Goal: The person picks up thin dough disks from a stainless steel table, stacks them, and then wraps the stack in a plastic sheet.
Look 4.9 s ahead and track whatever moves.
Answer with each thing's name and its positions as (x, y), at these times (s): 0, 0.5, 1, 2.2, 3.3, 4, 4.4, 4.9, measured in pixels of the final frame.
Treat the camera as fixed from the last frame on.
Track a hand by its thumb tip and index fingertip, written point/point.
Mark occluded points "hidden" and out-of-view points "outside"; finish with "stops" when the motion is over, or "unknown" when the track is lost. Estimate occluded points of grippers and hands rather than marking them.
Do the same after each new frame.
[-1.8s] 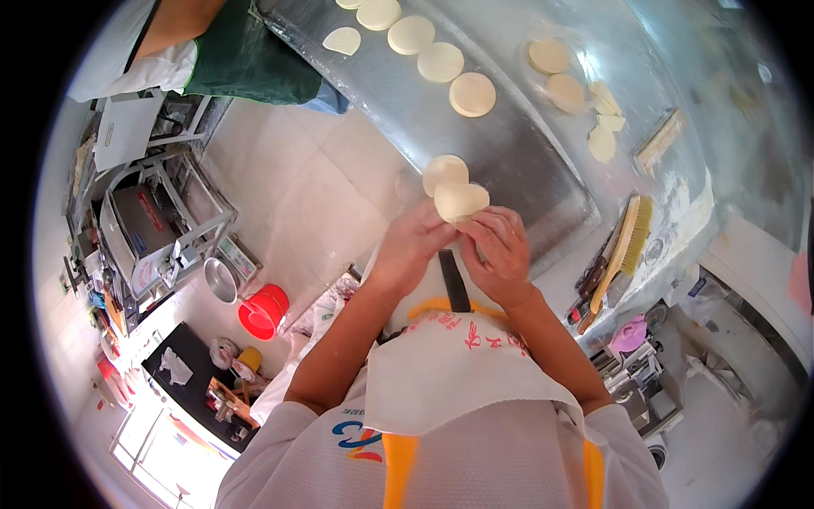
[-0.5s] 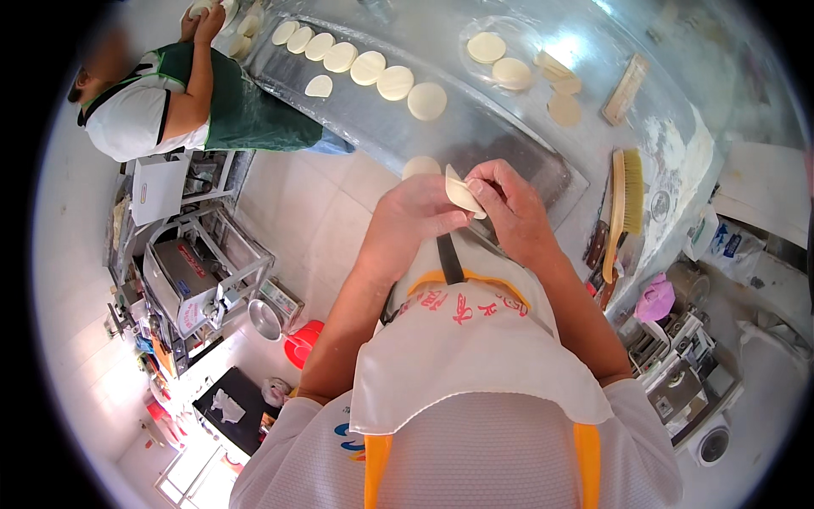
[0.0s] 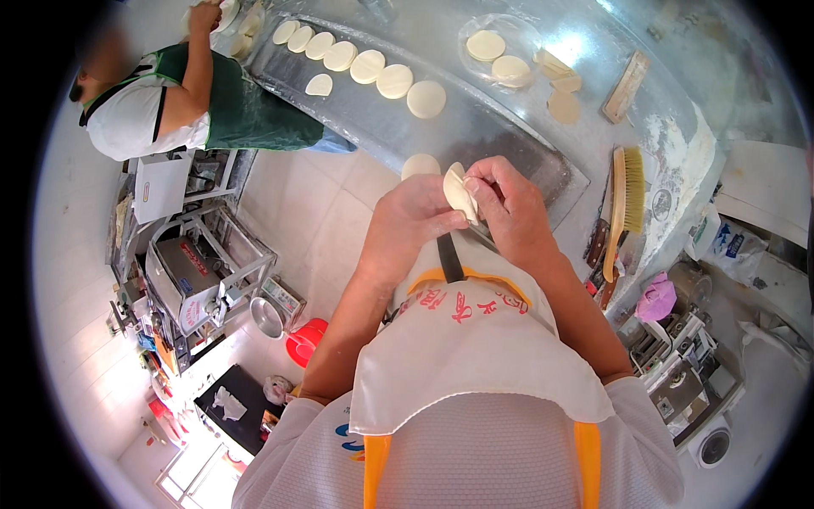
stack of thin dough disks: (459, 192) (472, 199) (469, 202) (459, 193) (453, 209) (444, 189) (455, 227) (423, 180)
torn thin dough disks: hidden hidden hidden hidden (495, 190) (584, 100) (566, 100) (566, 100)
left hand: (461, 220)/(456, 185) (467, 221)/(467, 195) (456, 204)/(460, 191) (451, 218)/(441, 182) (428, 204)/(443, 187) (417, 189)/(433, 168) (442, 224)/(444, 221) (417, 194)/(412, 198)
right hand: (474, 183)/(475, 181) (483, 175)/(478, 171) (484, 180)/(482, 169) (465, 222)/(475, 205) (513, 172)/(505, 155) (620, 100)/(616, 87) (461, 216)/(458, 212) (431, 174)/(434, 167)

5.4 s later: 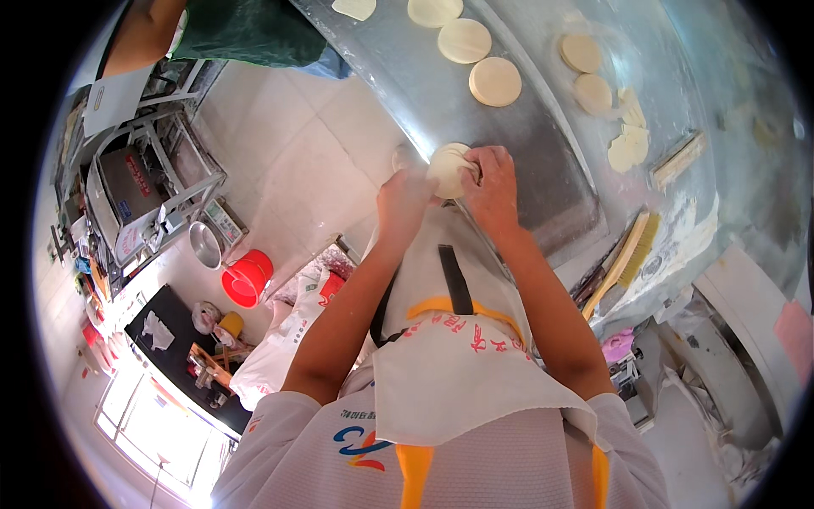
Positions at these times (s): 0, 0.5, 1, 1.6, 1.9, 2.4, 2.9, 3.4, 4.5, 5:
stack of thin dough disks: (449, 171) (457, 172) (476, 217) (493, 260) (494, 273) (487, 292) (447, 249) (445, 240) (615, 210) (575, 200)
left hand: (436, 183)/(428, 179) (454, 193)/(444, 186) (453, 205)/(442, 201) (477, 242)/(469, 223) (478, 277)/(473, 236) (465, 295)/(466, 271) (446, 263)/(443, 241) (440, 243)/(437, 220) (509, 201)/(506, 197) (582, 156)/(603, 187)
right hand: (467, 172)/(470, 157) (475, 185)/(481, 161) (502, 215)/(492, 187) (518, 255)/(512, 227) (510, 270)/(509, 246) (505, 291)/(507, 282) (462, 257)/(458, 234) (463, 236)/(454, 207) (621, 219)/(619, 200) (596, 199)/(596, 182)

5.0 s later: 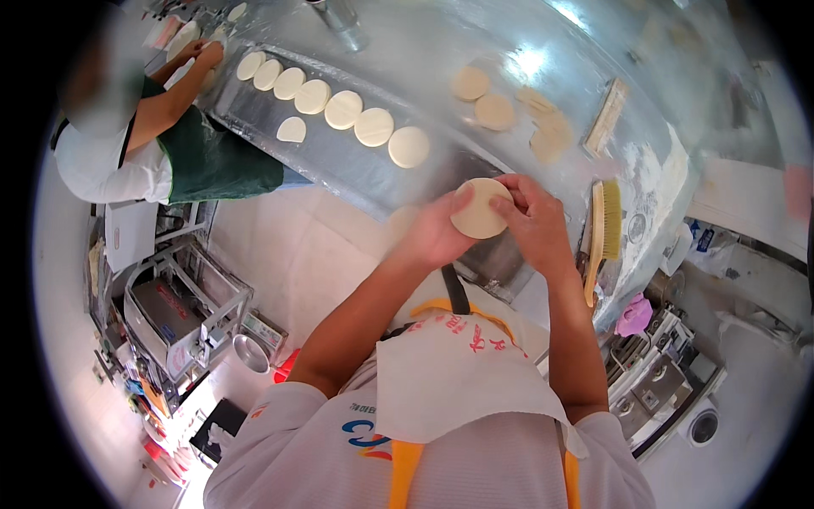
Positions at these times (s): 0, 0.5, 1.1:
stack of thin dough disks: (481, 209) (448, 188) (467, 201)
left hand: (462, 175)/(505, 186) (442, 167)/(451, 167) (469, 179)/(467, 185)
right hand: (496, 199)/(496, 185) (540, 200)/(535, 194) (492, 165)/(467, 174)

